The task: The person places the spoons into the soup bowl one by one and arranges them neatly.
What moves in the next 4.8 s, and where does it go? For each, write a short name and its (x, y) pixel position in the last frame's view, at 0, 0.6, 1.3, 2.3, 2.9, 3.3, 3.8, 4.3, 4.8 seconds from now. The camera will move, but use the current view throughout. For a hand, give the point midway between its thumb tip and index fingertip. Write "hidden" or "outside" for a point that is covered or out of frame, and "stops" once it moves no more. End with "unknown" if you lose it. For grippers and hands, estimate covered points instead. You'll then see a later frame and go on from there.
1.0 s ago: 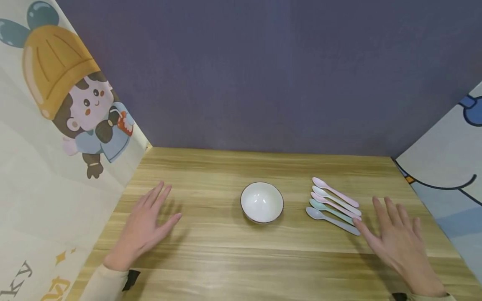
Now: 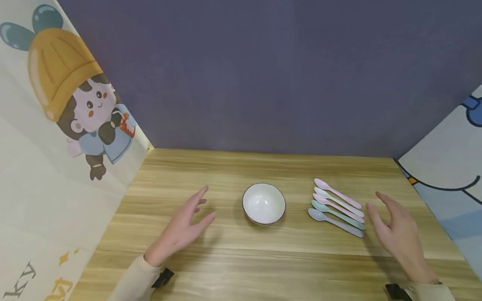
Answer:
left hand: (212, 200) (230, 205) (245, 206) (250, 205) stops
right hand: (380, 198) (377, 195) (364, 197) (346, 190) (341, 195) (341, 196) (340, 195) stops

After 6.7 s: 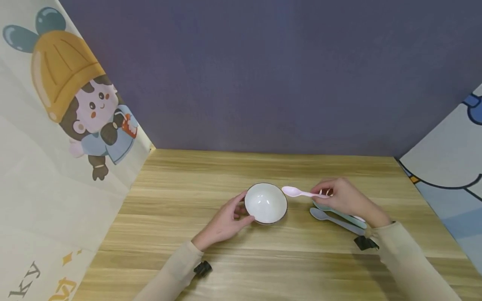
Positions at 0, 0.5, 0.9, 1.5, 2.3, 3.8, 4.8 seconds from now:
pink plastic spoon: (307, 194) (298, 197) (291, 199) (283, 202) (280, 203) stops
right hand: (316, 200) (306, 203) (299, 204) (289, 206) (285, 207) (307, 198) (335, 203)

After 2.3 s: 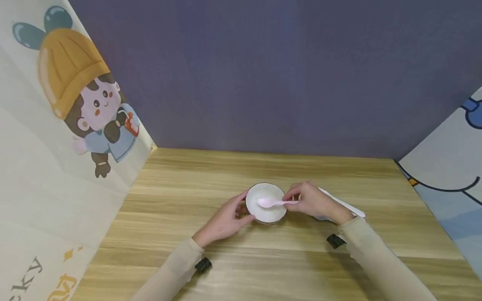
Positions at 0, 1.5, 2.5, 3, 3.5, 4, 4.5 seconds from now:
right hand: (286, 207) (308, 198) (335, 203) (342, 204) stops

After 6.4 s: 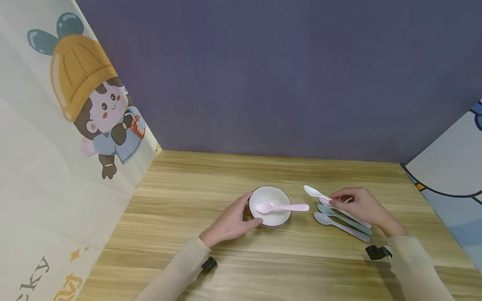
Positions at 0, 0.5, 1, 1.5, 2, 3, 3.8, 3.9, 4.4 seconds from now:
white plastic spoon: (328, 198) (321, 198) (315, 198) (306, 198) (300, 200) (287, 203) (281, 206) stops
right hand: (334, 202) (328, 202) (321, 202) (313, 202) (305, 204) (294, 207) (287, 210) stops

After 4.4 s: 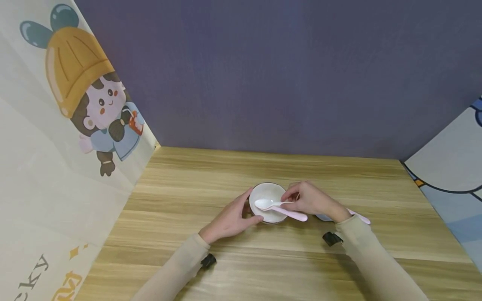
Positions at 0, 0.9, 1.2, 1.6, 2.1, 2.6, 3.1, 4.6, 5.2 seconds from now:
pink plastic spoon: (357, 215) (357, 215) (357, 215) (357, 215) (357, 215) (357, 215) (357, 215) (342, 208) (342, 208)
right hand: (284, 208) (283, 205) (285, 204) (291, 201) (297, 202) (312, 203) (321, 205) (345, 208) (345, 209)

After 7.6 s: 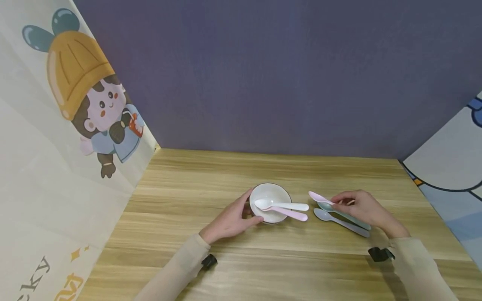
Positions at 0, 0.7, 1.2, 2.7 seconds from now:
pink plastic spoon: (332, 203) (325, 201) (320, 200) (301, 196)
right hand: (335, 206) (328, 204) (323, 203) (303, 201)

